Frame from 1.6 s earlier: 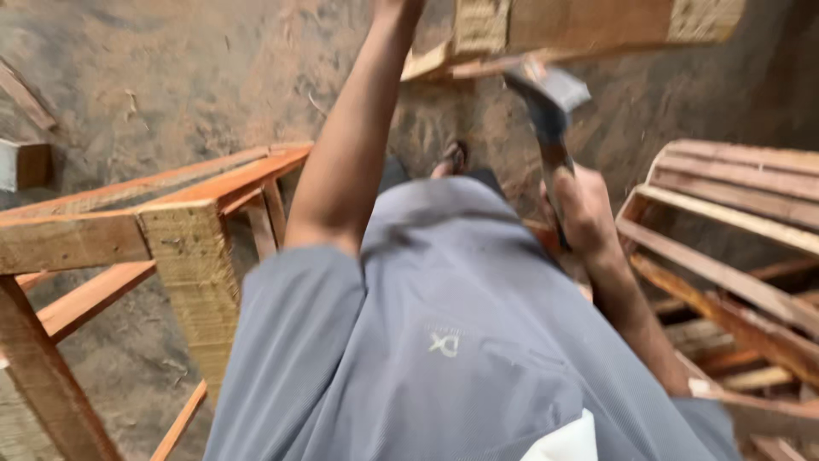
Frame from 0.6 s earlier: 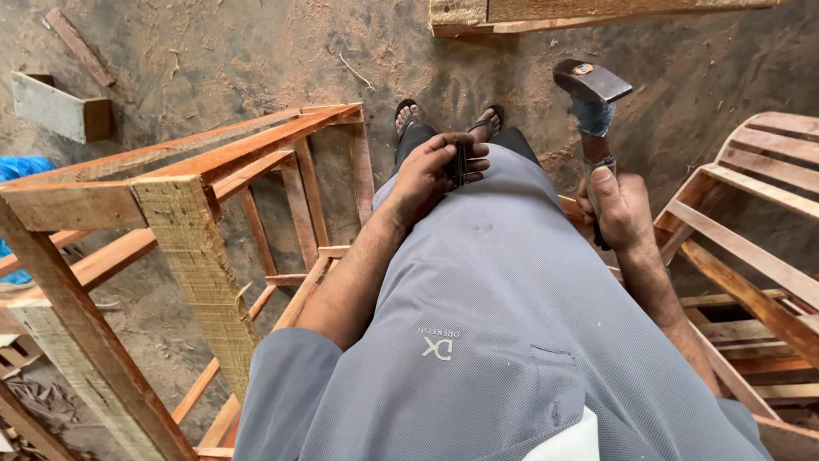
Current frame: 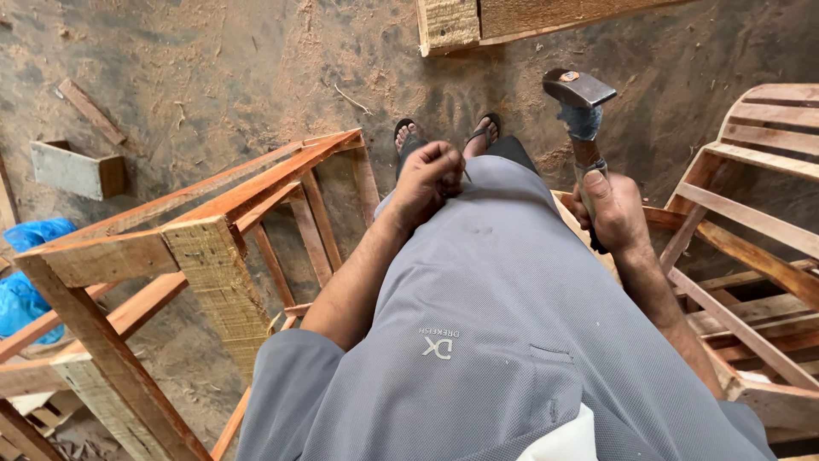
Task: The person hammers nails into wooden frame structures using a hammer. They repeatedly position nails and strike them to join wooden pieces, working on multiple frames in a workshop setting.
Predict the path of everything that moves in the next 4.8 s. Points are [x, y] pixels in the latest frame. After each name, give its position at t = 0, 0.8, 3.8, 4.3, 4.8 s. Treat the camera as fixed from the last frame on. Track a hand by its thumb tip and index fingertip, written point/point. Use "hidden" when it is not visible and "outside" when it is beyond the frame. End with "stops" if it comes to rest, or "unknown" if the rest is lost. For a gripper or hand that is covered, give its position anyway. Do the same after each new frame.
hammer with blue-taped neck: [584, 133] [578, 154] [538, 107] [564, 98] [608, 123]
wooden frame with rough-sawn planks: [537, 19] [537, 19] [597, 9] [560, 13] outside
bunch of dark nails: [448, 177] [429, 13] hidden hidden hidden
left hand: [456, 148]/[456, 157] outside outside outside outside
right hand: [598, 172]/[582, 206] [586, 195]/[565, 219] [565, 186]/[555, 208] [575, 155]/[550, 189] [607, 155]/[575, 183]

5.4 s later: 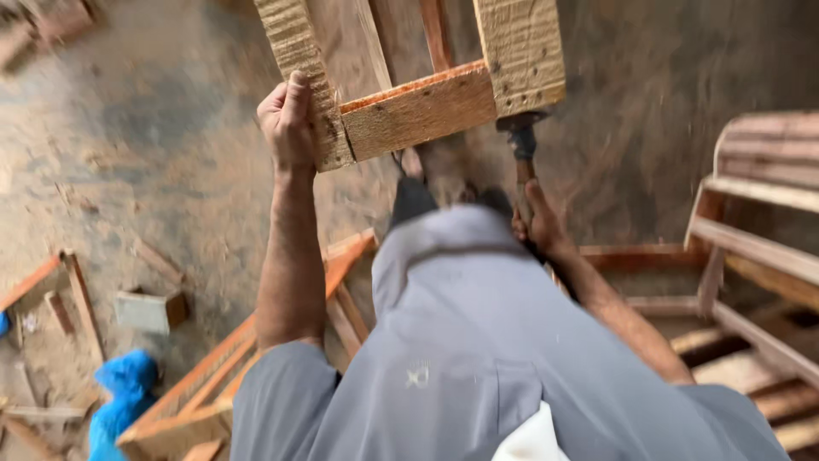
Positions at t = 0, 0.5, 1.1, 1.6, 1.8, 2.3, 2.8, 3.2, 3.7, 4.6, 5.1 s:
hammer with blue-taped neck: [523, 154] [498, 155] [428, 227] [414, 216] [424, 198] [451, 196] [413, 209] [413, 202] [433, 164] [443, 133] [449, 126]
wooden frame with rough-sawn planks: [416, 64] [382, 27] outside stops
bunch of dark nails: hidden hidden [245, 129] [211, 101] [183, 97] [469, 2] [503, 20] [515, 19] [507, 15] outside outside
left hand: [298, 75]/[311, 105] [261, 41]/[271, 74] [244, 109]/[258, 106] [214, 125]/[218, 121] [185, 119]/[195, 121] [463, 32]/[465, 23] [496, 38]/[495, 34] [508, 39]/[504, 30] [499, 35]/[502, 29] outside outside
right hand: [538, 181]/[518, 204] [499, 172]/[474, 199] [414, 245]/[385, 246] [400, 232]/[369, 234] [413, 213]/[381, 212] [441, 209]/[407, 198] [394, 216]/[382, 205] [397, 212]/[378, 194] [420, 186]/[389, 158] [423, 160]/[381, 138] [437, 179]/[396, 155]

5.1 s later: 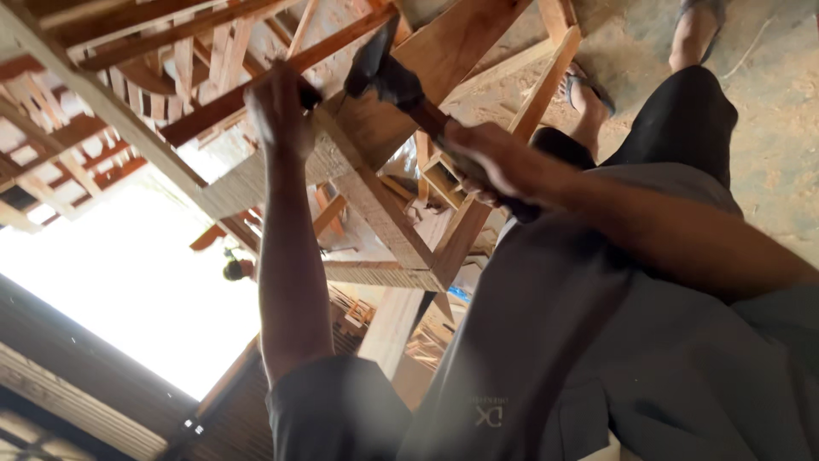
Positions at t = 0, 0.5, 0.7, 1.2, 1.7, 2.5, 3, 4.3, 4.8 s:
hammer with blue-taped neck: [420, 109] [511, 67] [492, 142] [416, 89] [550, 74] [484, 140] [603, 33] [703, 143] [713, 94]
bunch of dark nails: [308, 95] [305, 88] [309, 84] [300, 92] [309, 85] [302, 80] [323, 110] [528, 293] [483, 251]
left hand: [279, 59]/[312, 91] [286, 58]/[305, 86] [287, 59]/[303, 84] [272, 57]/[297, 90] [280, 56]/[301, 89] [268, 61]/[299, 91] [296, 95]/[331, 100] [534, 286]/[539, 277] [503, 241]/[501, 229]
right hand: [492, 102]/[477, 156] [562, 66]/[516, 120] [538, 100]/[504, 149] [481, 96]/[468, 152] [597, 68]/[531, 119] [504, 104]/[488, 158] [625, 44]/[607, 107] [712, 165]/[665, 194] [734, 110]/[680, 151]

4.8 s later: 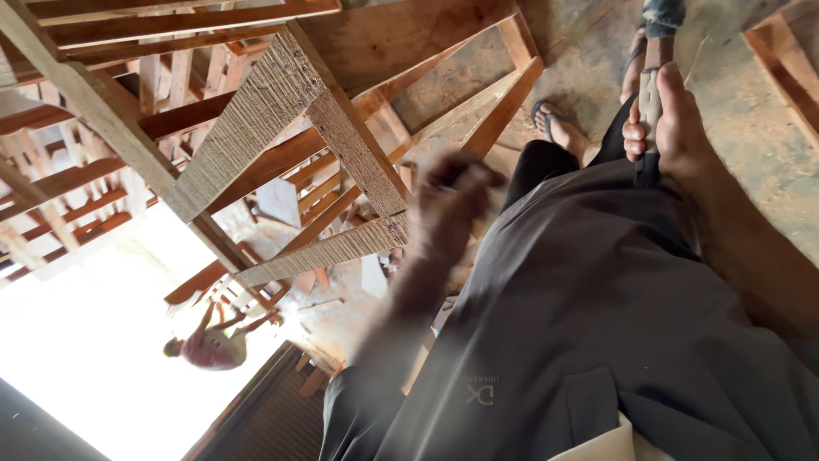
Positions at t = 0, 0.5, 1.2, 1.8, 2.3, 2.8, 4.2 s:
hammer with blue-taped neck: [657, 54] [627, 57] [576, 54] [445, 25] [478, 28] [527, 15] [437, 32]
bunch of dark nails: [461, 186] [309, 18] [316, 21] [314, 32] [309, 36] hidden hidden
left hand: [480, 172]/[476, 160] [343, 15]/[331, 20] [340, 23]/[334, 22] [343, 34]/[329, 35] [328, 30]/[321, 31] outside/[275, 42] outside
right hand: [677, 64]/[638, 113] [646, 62]/[614, 113] [593, 60]/[574, 109] [469, 20]/[461, 96] [496, 6]/[480, 90] outside/[513, 62] [511, 41]/[492, 89]

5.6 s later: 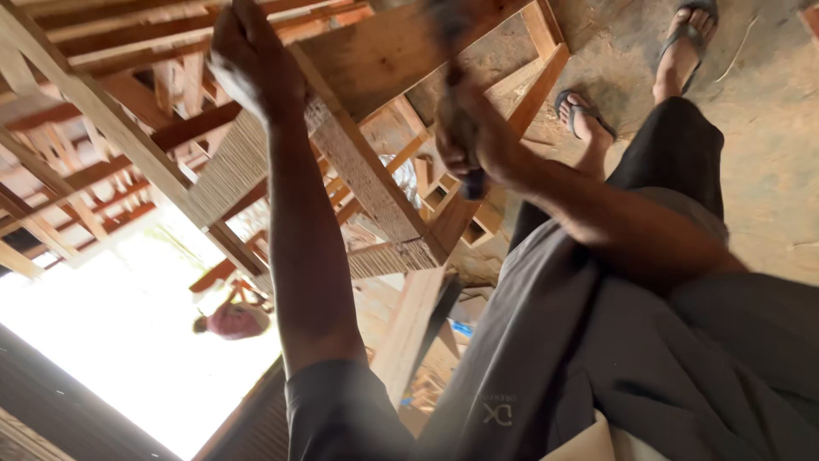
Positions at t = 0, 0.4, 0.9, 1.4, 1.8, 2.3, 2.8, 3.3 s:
hammer with blue-taped neck: [454, 64] [506, 52] [650, 73] [633, 202] [666, 210] [614, 195] [575, 202] [535, 210]
bunch of dark nails: hidden hidden [509, 236] [476, 300] [492, 290] [413, 180] [406, 184] [397, 187]
right hand: [460, 90]/[452, 147] [511, 57]/[514, 115] [664, 91]/[643, 136] [634, 224]/[615, 238] [666, 230]/[636, 246] [620, 209]/[599, 233] [582, 221]/[570, 244] [554, 229]/[531, 258]

